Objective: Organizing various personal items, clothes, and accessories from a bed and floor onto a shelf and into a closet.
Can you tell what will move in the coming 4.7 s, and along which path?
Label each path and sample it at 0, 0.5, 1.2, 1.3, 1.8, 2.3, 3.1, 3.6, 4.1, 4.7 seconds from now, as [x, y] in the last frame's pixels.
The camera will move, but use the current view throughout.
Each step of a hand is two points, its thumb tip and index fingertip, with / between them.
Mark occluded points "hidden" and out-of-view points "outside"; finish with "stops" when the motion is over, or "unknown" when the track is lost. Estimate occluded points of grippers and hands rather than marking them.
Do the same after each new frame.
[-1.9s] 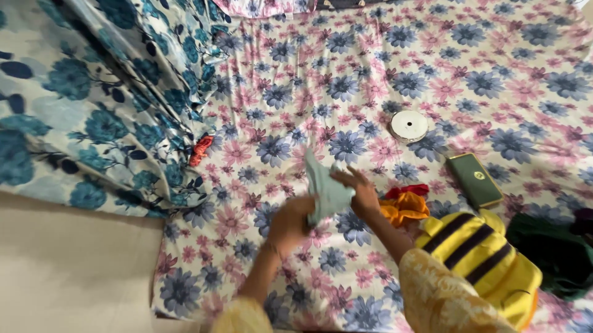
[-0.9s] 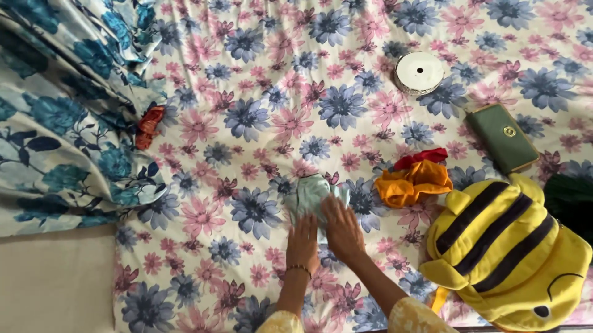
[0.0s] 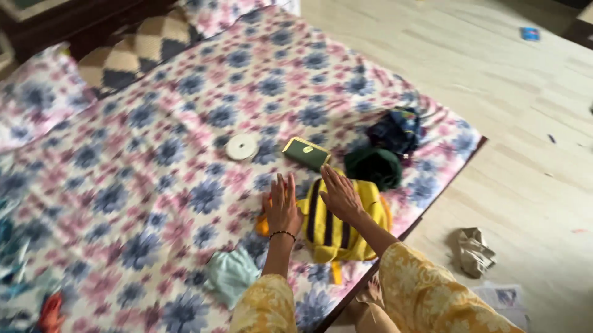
dark green ribbed pants: [373, 167] [373, 167] [373, 167] [371, 160] [404, 154] [404, 143] [400, 119] [434, 116] [377, 103] [366, 106]
left hand: [298, 205]/[290, 174] [379, 174]/[375, 140] [379, 160]/[383, 145] [382, 158]/[378, 156] [395, 139]/[399, 130] [389, 116]/[389, 107] [357, 115]/[346, 113] [416, 89]/[401, 96] [348, 84]/[335, 97] [362, 73]/[353, 82]
right hand: [321, 194]/[324, 167] [391, 166]/[395, 141] [394, 164]/[400, 138] [396, 168]/[402, 142] [395, 159]/[406, 130] [386, 137]/[390, 107] [406, 93]/[396, 78] [419, 70]/[405, 65] [401, 110]/[395, 107] [401, 105]/[396, 110]

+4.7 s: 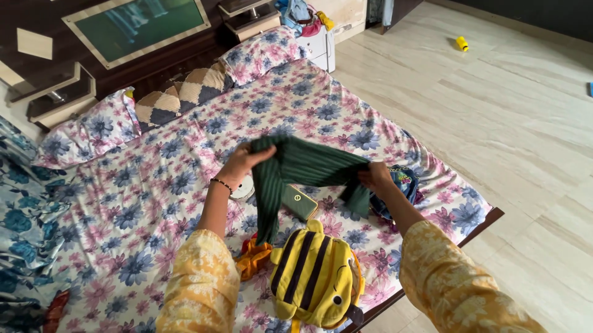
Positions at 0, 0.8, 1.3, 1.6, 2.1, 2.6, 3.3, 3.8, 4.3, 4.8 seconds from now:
dark green ribbed pants: [301, 168] [306, 180] [298, 187] [318, 196] [300, 180] [305, 160] [290, 187] [315, 182] [280, 195] [236, 259]
left hand: [269, 146]/[271, 151] [279, 171]/[287, 163] [280, 154]/[284, 150] [281, 144]/[270, 129] [299, 162]/[292, 120] [276, 124]/[281, 93] [275, 128]/[263, 101] [297, 202]/[309, 172] [308, 226]/[286, 185] [239, 286]/[235, 256]
right hand: [367, 164]/[363, 168] [331, 169]/[324, 166] [303, 177]/[302, 153] [307, 172]/[297, 155] [296, 156]/[290, 138] [333, 153]/[317, 161] [309, 198]/[291, 207] [352, 159]/[313, 162] [309, 175]/[285, 183] [250, 260]/[246, 263]

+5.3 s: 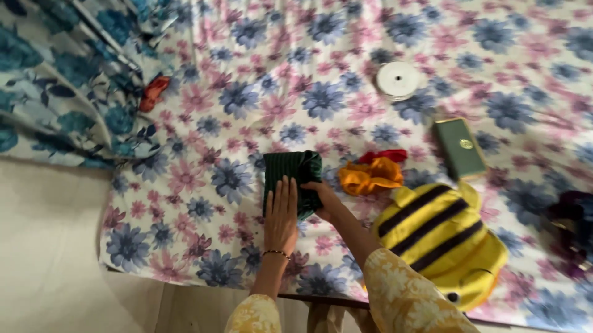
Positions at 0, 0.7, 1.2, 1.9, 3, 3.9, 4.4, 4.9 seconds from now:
embroidered denim shorts: [578, 222] [578, 222] [578, 222] [578, 222] outside outside outside outside
left hand: [285, 209]/[292, 179] [290, 207]/[301, 181] [348, 169]/[346, 136] [590, 194]/outside outside outside outside outside
right hand: [303, 184]/[303, 179] [308, 187]/[313, 182] [354, 165]/[377, 137] outside outside outside outside outside

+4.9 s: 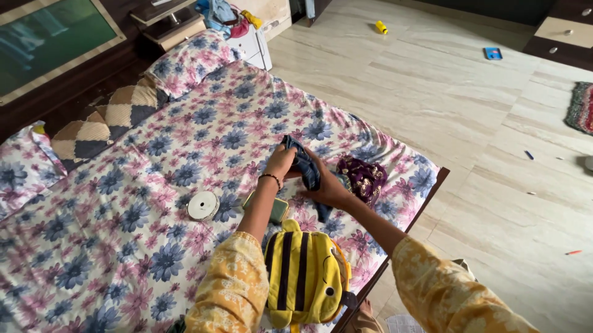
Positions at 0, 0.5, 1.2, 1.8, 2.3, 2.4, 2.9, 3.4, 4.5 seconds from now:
embroidered denim shorts: [305, 169] [301, 171] [231, 252] outside outside [177, 331] stops
purple and gold scarf: [362, 179] [362, 179] [362, 179] [362, 179] [362, 179] [362, 179] [362, 179] [362, 179] [319, 160]
left hand: [295, 149]/[295, 150] [309, 185]/[299, 164] [221, 268]/[214, 263] outside outside outside [222, 297]/[194, 277] [316, 210]/[303, 186] [300, 106]/[306, 120]
right hand: [298, 193]/[305, 150] [310, 160]/[298, 164] [234, 228]/[229, 238] [186, 327]/[186, 321] outside outside [215, 280]/[206, 258] [327, 187]/[330, 164] [334, 161]/[334, 157]

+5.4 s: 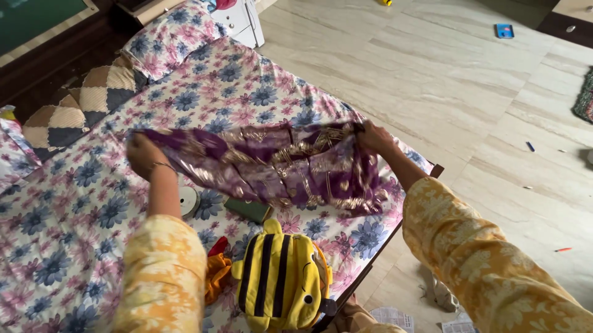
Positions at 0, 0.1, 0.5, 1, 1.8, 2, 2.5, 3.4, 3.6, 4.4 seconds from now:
purple and gold scarf: [273, 166] [292, 172] [316, 182] [303, 176] [322, 184] [315, 181] [326, 158] [323, 153] [323, 180] [321, 172]
left hand: [133, 135]/[145, 136] [191, 144]/[196, 155] [290, 138]/[292, 137] [260, 131]/[265, 133] [257, 128]/[245, 125] [237, 117]/[229, 115] [244, 122]/[226, 104] [201, 90]/[197, 83] [206, 95]/[202, 85] [182, 124]/[176, 110]
right hand: [358, 136]/[365, 130] [338, 128]/[338, 122] [305, 128]/[299, 112] [324, 102]/[334, 112] [332, 125]/[326, 96] [341, 117]/[343, 89] [361, 61]/[364, 24] [372, 55]/[371, 39] [363, 82]/[349, 50] [352, 86]/[332, 69]

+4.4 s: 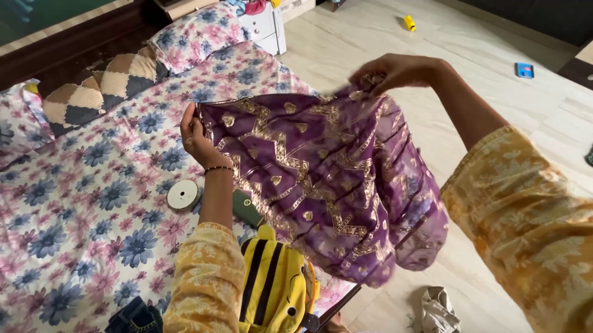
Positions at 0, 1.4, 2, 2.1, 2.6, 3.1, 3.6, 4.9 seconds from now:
purple and gold scarf: [329, 180] [321, 182] [319, 180] [312, 181] [290, 167] [284, 142] [282, 206] [300, 150]
left hand: [195, 120]/[191, 105] [315, 83]/[300, 41] [289, 97]/[284, 90] [283, 94]/[282, 88] [242, 85]/[240, 86] [260, 59]/[258, 46] [298, 130]/[288, 100] [267, 163]/[260, 159]
right hand: [369, 96]/[350, 77] [316, 100]/[309, 77] [307, 136]/[302, 116] [312, 130]/[319, 127] [322, 165]/[316, 148] [277, 183]/[272, 166] [310, 166]/[297, 147] [327, 134]/[313, 135]

